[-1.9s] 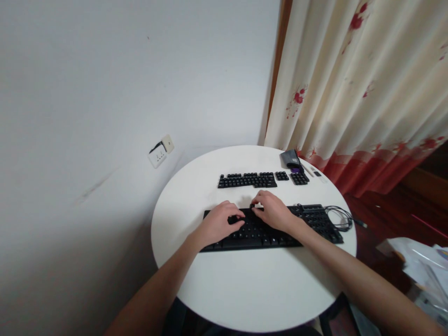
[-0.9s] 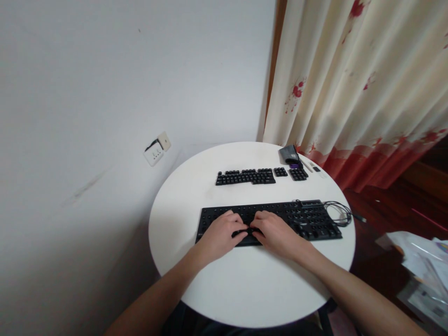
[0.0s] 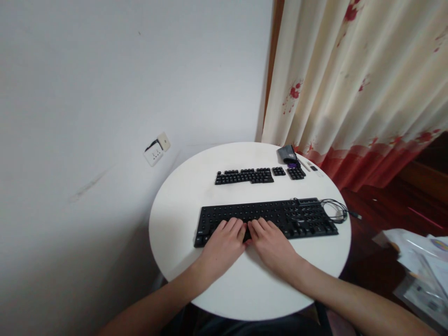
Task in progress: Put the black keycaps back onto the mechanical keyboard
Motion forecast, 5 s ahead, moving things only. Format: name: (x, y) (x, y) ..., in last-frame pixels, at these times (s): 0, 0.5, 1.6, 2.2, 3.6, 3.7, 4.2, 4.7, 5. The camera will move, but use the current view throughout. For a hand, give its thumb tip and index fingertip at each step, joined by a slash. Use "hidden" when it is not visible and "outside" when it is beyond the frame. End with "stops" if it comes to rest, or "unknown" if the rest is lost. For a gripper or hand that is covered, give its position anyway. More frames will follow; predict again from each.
black keycap: (253, 181) (253, 181) (254, 181) (254, 188) (259, 227) stops
black keycap: (257, 181) (257, 181) (258, 181) (258, 187) (264, 226) stops
left hand: (245, 240)/(244, 233) (243, 236)/(248, 227) (252, 184)/(254, 180) (255, 191)/(254, 191) (259, 228)/(265, 228) (260, 228)/(265, 229) (259, 229)/(262, 229) stops
right hand: (250, 241)/(250, 233) (249, 237)/(249, 231) (261, 183)/(258, 181) (259, 186)/(257, 189) (265, 228)/(262, 228) (265, 229)/(261, 228) stops

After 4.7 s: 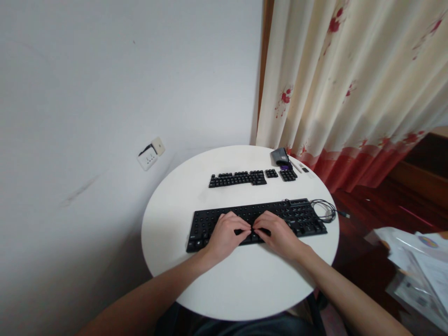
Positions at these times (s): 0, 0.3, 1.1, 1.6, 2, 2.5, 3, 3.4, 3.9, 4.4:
black keycap: (254, 183) (254, 183) (254, 183) (254, 183) (254, 183) (254, 183) (254, 183) (255, 182) (247, 190) (261, 220)
long black keycap: (262, 182) (262, 182) (262, 182) (262, 182) (262, 182) (262, 182) (262, 182) (262, 183) (262, 185) (267, 192)
left hand: (251, 232)/(252, 232) (251, 232)/(252, 233) (248, 233)/(251, 235) (250, 233)/(251, 237) (249, 222)/(253, 223) (254, 183)/(254, 180) (254, 185)/(255, 184) (255, 185)/(256, 185) (247, 192)/(250, 193) (261, 221)/(262, 221)
right hand: (256, 231)/(252, 233) (257, 231)/(252, 233) (258, 233)/(255, 237) (256, 232)/(257, 237) (260, 225)/(258, 228) (265, 185)/(262, 183) (264, 184)/(262, 184) (264, 184)/(262, 185) (265, 188)/(262, 187) (269, 196)/(267, 194)

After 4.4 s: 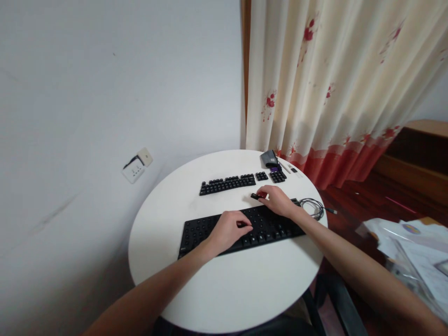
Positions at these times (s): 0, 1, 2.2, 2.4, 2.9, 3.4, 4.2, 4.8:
long black keycap: (255, 196) (260, 229) (259, 230) (260, 229) (262, 225) (263, 226) stops
left hand: (252, 226)/(252, 226) (255, 233)/(254, 234) (253, 231)/(253, 231) (253, 231)/(252, 232) (255, 232)/(254, 234) (256, 236)/(254, 241) (254, 233)/(262, 230) (251, 232)/(263, 230)
right hand: (259, 200)/(257, 197) (267, 230)/(260, 232) (267, 231)/(260, 235) (267, 230)/(261, 235) (269, 226)/(264, 228) (268, 226)/(265, 228) (265, 229)/(262, 232) (267, 228)/(263, 232)

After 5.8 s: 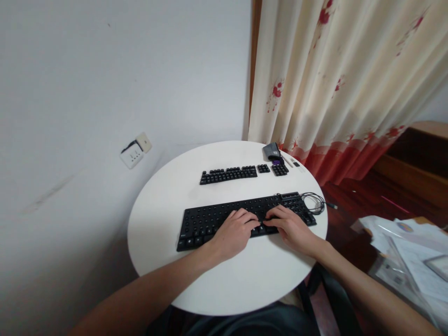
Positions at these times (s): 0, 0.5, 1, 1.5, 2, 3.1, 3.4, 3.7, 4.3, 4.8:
black keycap: hidden hidden (280, 171) (279, 170) (279, 175) (295, 214) (295, 214) hidden hidden hidden
black keycap: hidden hidden (284, 171) (281, 172) (281, 176) (299, 214) (298, 214) (299, 214) (299, 214) hidden
left hand: (251, 228)/(261, 226) (260, 230)/(264, 224) (263, 188)/(267, 184) (278, 174)/(279, 172) (278, 177)/(278, 178) (296, 217)/(297, 214) (298, 218)/(296, 219) (302, 220)/(296, 218) (299, 221)/(295, 219) (297, 219)/(298, 213)
right hand: (281, 225)/(263, 227) (280, 225)/(264, 224) (301, 180)/(293, 178) (285, 174)/(280, 172) (283, 178)/(282, 179) (300, 213)/(298, 215) (301, 216)/(297, 217) (301, 217)/(299, 218) (302, 217)/(301, 220) (309, 202)/(304, 201)

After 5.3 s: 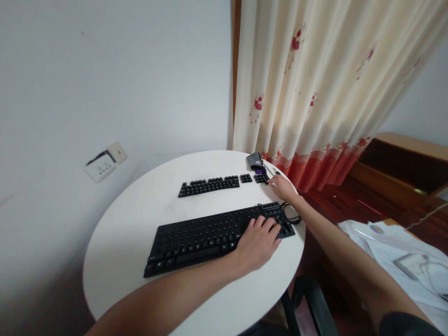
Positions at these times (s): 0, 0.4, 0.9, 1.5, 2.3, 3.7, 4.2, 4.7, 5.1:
black keycap: (267, 182) (268, 184) (276, 200) (283, 222) (282, 223) hidden hidden hidden hidden
left hand: (282, 240)/(281, 228) (282, 240)/(280, 229) (280, 239)/(280, 228) (280, 240)/(281, 228) (281, 239)/(281, 230) (280, 238)/(278, 233) (234, 189)/(236, 185) (172, 210)/(180, 210) (173, 195)/(178, 192)
right hand: (271, 184)/(267, 182) (269, 186)/(266, 186) (278, 200)/(277, 200) (285, 225)/(282, 226) (285, 228)/(282, 229) (289, 230)/(283, 223) (272, 233)/(267, 224) (250, 241)/(243, 223) (247, 223)/(242, 208)

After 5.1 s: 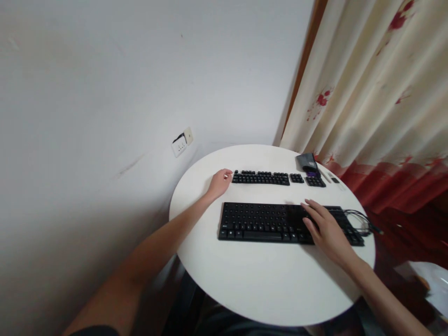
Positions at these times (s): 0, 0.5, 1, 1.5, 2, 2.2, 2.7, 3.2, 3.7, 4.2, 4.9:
wide black keycap: (234, 181) (234, 181) (236, 182) (233, 185) (233, 184) (232, 183) (228, 195) (226, 217) (227, 219) stops
black keycap: (239, 181) (239, 181) (241, 183) (241, 189) (245, 206) (247, 206) (246, 207) (240, 213) (239, 216) (235, 220) (234, 221)
left hand: (231, 177)/(233, 176) (233, 181)/(235, 178) (234, 183)/(237, 181) (233, 186)/(235, 184) (233, 187)/(234, 181) (233, 185)/(233, 180) (226, 196)/(229, 195) (223, 219)/(227, 217) (225, 220)/(230, 219) (223, 224)/(233, 218) (226, 227)/(233, 222)
right hand: (304, 221)/(299, 205) (247, 187)/(244, 180) (242, 186)/(239, 184) (240, 191)/(239, 192) (246, 209)/(244, 208) (247, 208)/(245, 208) (247, 210)/(245, 209) (242, 216)/(239, 215) (239, 219)/(238, 219) (235, 222)/(234, 223) (233, 223)/(235, 227)

